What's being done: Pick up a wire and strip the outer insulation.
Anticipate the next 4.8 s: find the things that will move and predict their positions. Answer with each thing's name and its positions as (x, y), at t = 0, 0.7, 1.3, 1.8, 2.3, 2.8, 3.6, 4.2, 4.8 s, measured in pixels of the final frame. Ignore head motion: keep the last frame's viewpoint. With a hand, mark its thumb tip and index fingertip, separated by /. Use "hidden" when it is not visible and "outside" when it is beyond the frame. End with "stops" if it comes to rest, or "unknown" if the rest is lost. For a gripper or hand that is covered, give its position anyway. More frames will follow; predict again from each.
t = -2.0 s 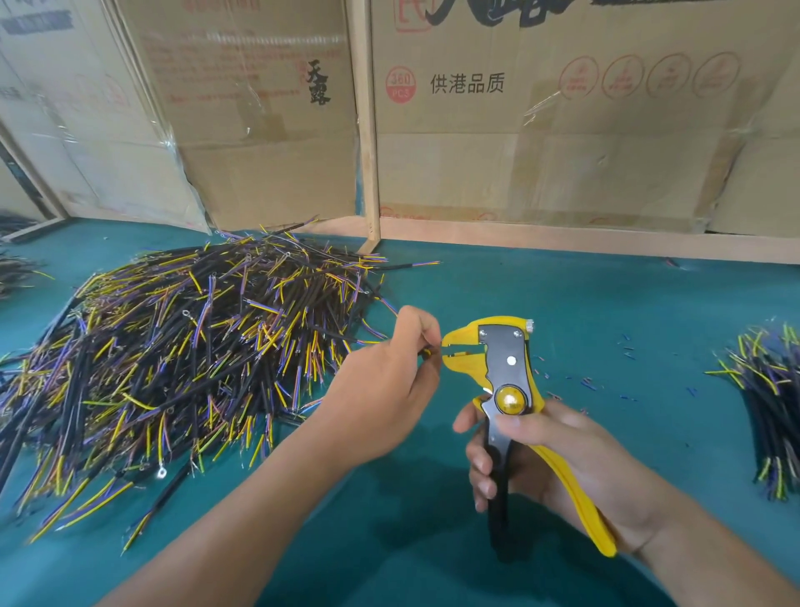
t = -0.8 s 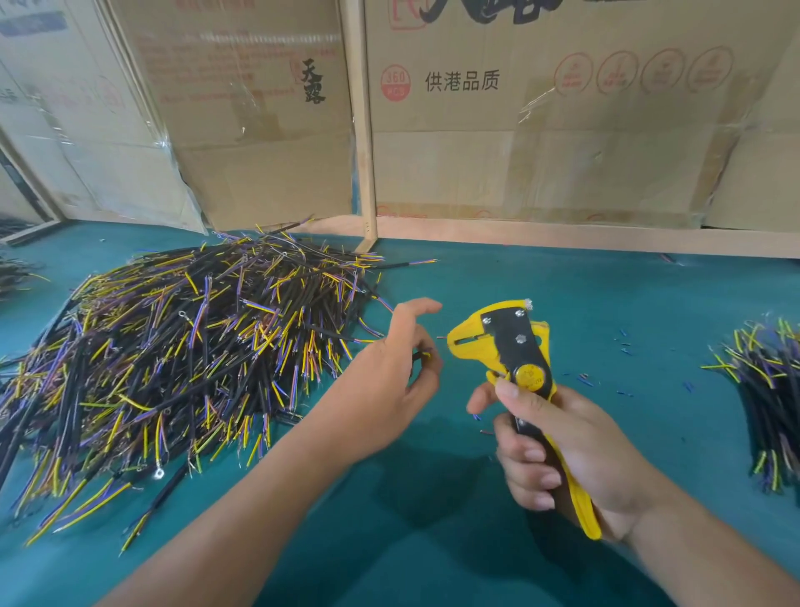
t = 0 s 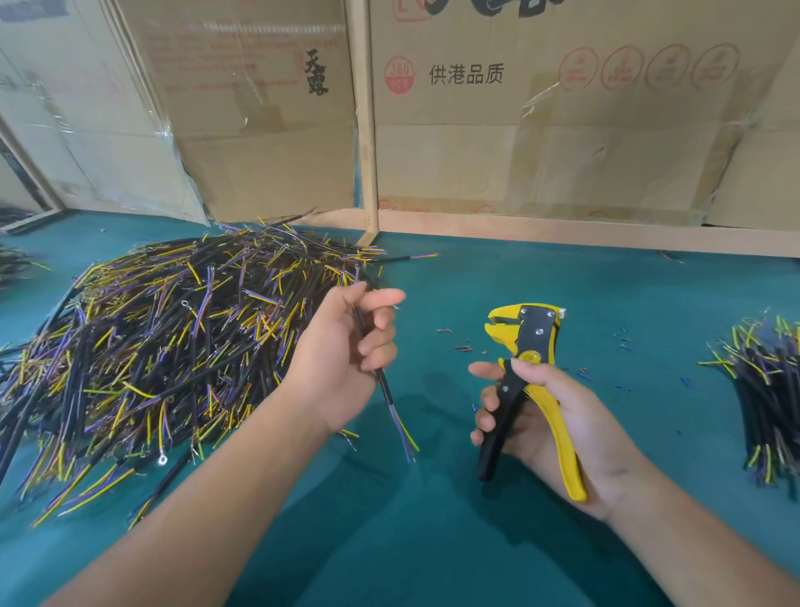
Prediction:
yellow and black wire stripper: (528, 365) (520, 370) (521, 369) (522, 370) (516, 370) (513, 370) (511, 370) (507, 368) (501, 368)
black cable with yellow and purple cores: (380, 373) (391, 378) (429, 393) hidden hidden hidden hidden hidden hidden
black cable with yellow and purple cores: hidden hidden hidden hidden (317, 414) (322, 426) (436, 365) (423, 354) (425, 361)
left hand: (369, 289)/(403, 298) (342, 278)/(418, 299) (464, 303)/(490, 353) (659, 223)/(645, 244) (308, 414)/(313, 407) (341, 402)/(350, 403) (442, 345)/(442, 346) (425, 325)/(420, 333) (439, 327)/(444, 341)
right hand: (506, 365)/(462, 376) (500, 369)/(457, 383) (498, 371)/(460, 383) (495, 368)/(465, 386) (492, 370)/(455, 387) (490, 368)/(454, 386) (491, 371)/(453, 387) (490, 363)/(449, 387) (484, 363)/(443, 390)

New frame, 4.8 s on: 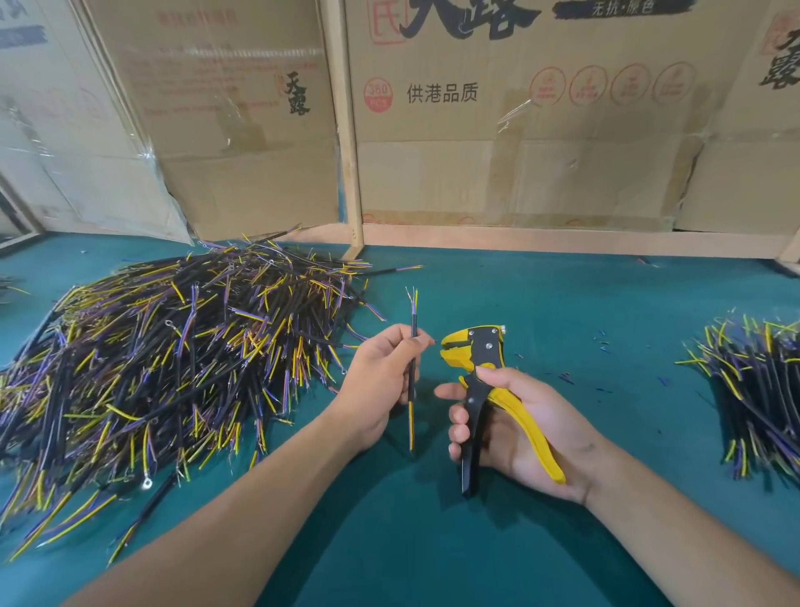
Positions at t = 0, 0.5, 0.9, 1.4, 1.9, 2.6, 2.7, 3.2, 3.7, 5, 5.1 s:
black cable with yellow and purple cores: (411, 372) (412, 372) (408, 373) (406, 375) (404, 382) (409, 388) (407, 388) (402, 370) (408, 364) (398, 356) (399, 356)
left hand: (424, 337)/(429, 351) (428, 340)/(426, 352) (423, 338)/(419, 351) (422, 341)/(430, 348) (420, 354)/(431, 351) (422, 335)/(441, 353) (422, 336)/(441, 350) (416, 319)/(441, 328) (429, 331)/(432, 329) stops

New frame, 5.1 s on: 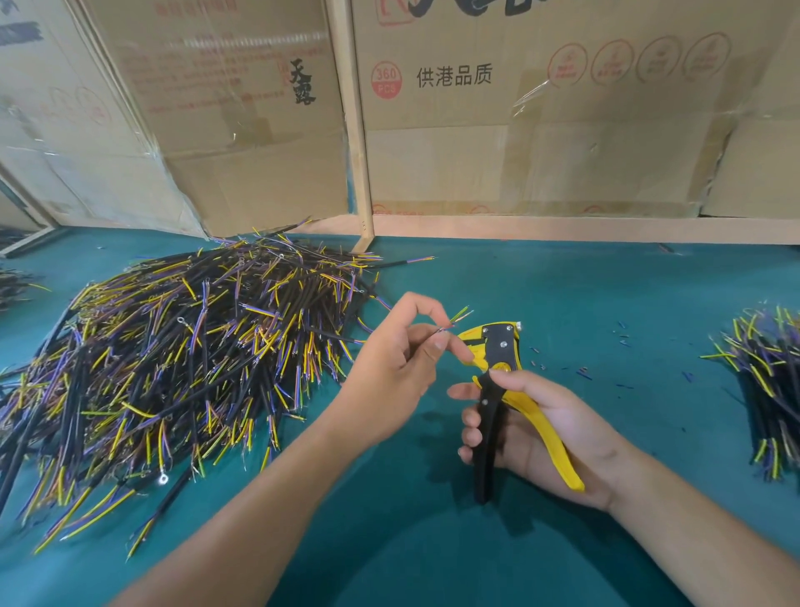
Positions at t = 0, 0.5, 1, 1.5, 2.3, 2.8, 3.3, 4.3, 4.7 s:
yellow and black wire stripper: (500, 374) (501, 374) (501, 374) (499, 386) (509, 397) (511, 398) (519, 398) (542, 368) (513, 387)
black cable with yellow and purple cores: (410, 353) (419, 359) (418, 356) (410, 349) (429, 354) (432, 359) (431, 356) (395, 333) (399, 345)
left hand: (439, 330)/(443, 330) (457, 335)/(455, 343) (443, 336)/(457, 343) (427, 346)/(440, 317) (449, 349)/(458, 328) (440, 351)/(457, 331) (453, 345)/(456, 326) (436, 322)/(414, 322) (433, 309)/(419, 331)
right hand: (481, 375)/(444, 401) (482, 374)/(444, 400) (479, 376)/(444, 400) (471, 409)/(441, 410) (458, 426)/(445, 418) (460, 419)/(445, 419) (470, 402)/(468, 433) (499, 369)/(487, 394) (471, 397)/(455, 415)

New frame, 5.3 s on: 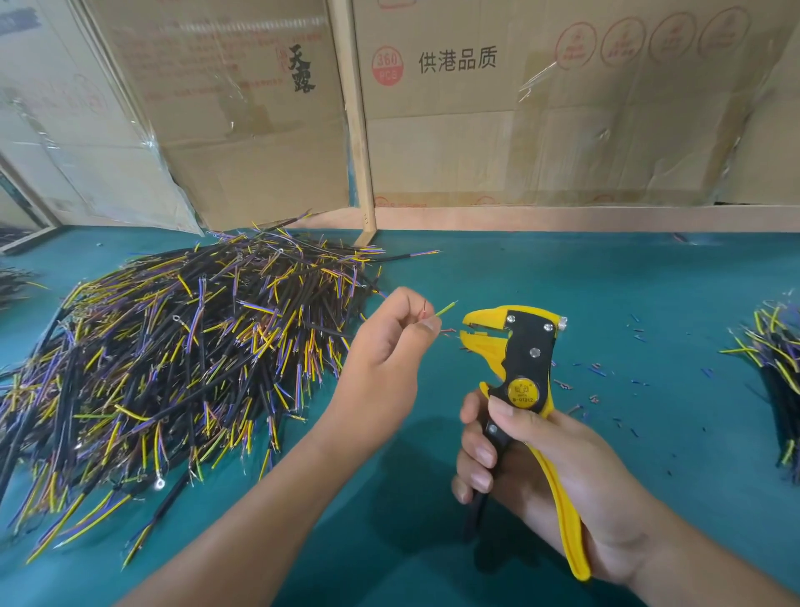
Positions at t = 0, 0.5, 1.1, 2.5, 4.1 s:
yellow and black wire stripper: (522, 393) (509, 405) (511, 407) (523, 400) (532, 370)
black cable with yellow and purple cores: (405, 332) (421, 334) (425, 334) (427, 328) (411, 331)
left hand: (430, 321)/(427, 339) (441, 321)/(440, 344) (437, 329)/(439, 343) (430, 327)/(446, 327) (431, 320)/(438, 330)
right hand: (478, 406)/(454, 423) (475, 437)/(446, 435) (472, 434)/(445, 437) (483, 412)/(446, 429) (511, 376)/(459, 382)

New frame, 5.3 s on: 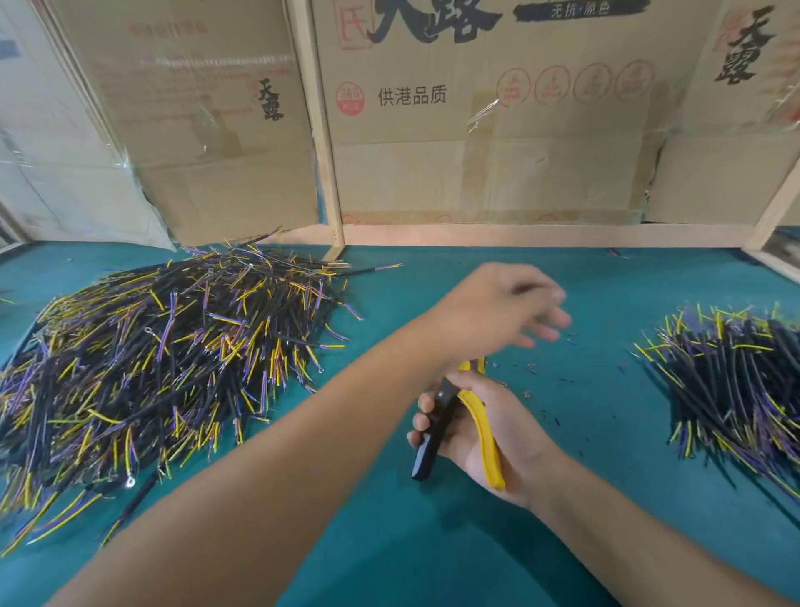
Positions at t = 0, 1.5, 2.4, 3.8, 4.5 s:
yellow and black wire stripper: (462, 378) (456, 371) (444, 372) (432, 391) (427, 389)
black cable with yellow and purple cores: hidden (341, 315) (374, 344) (352, 363) (349, 363)
left hand: (554, 293)/(559, 303) (330, 292)/(322, 304) (376, 316)/(357, 332) (337, 300)/(329, 300) (338, 303)/(340, 300)
right hand: (433, 375)/(415, 394) (434, 370)/(402, 386) (408, 399)/(405, 396) (397, 427)/(387, 416) (395, 422)/(380, 417)

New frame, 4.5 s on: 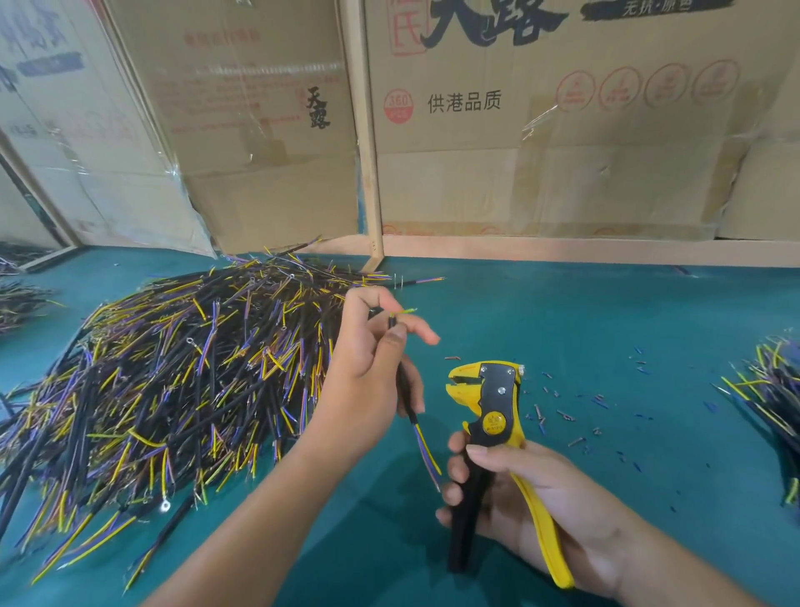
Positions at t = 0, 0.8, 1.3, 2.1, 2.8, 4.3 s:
yellow and black wire stripper: (494, 424) (492, 426) (492, 425) (498, 423) (515, 425) (546, 403)
black cable with yellow and purple cores: (405, 390) (427, 360) (424, 363) (422, 365) (420, 358) (401, 353)
left hand: (393, 322)/(398, 319) (446, 360)/(433, 344) (447, 352)/(449, 348) (451, 366)/(451, 361) (440, 361)/(443, 360) (417, 354)/(425, 347)
right hand: (458, 462)/(438, 453) (459, 463)/(437, 455) (457, 457)/(437, 454) (468, 452)/(441, 448) (476, 458)/(454, 450) (516, 399)/(473, 427)

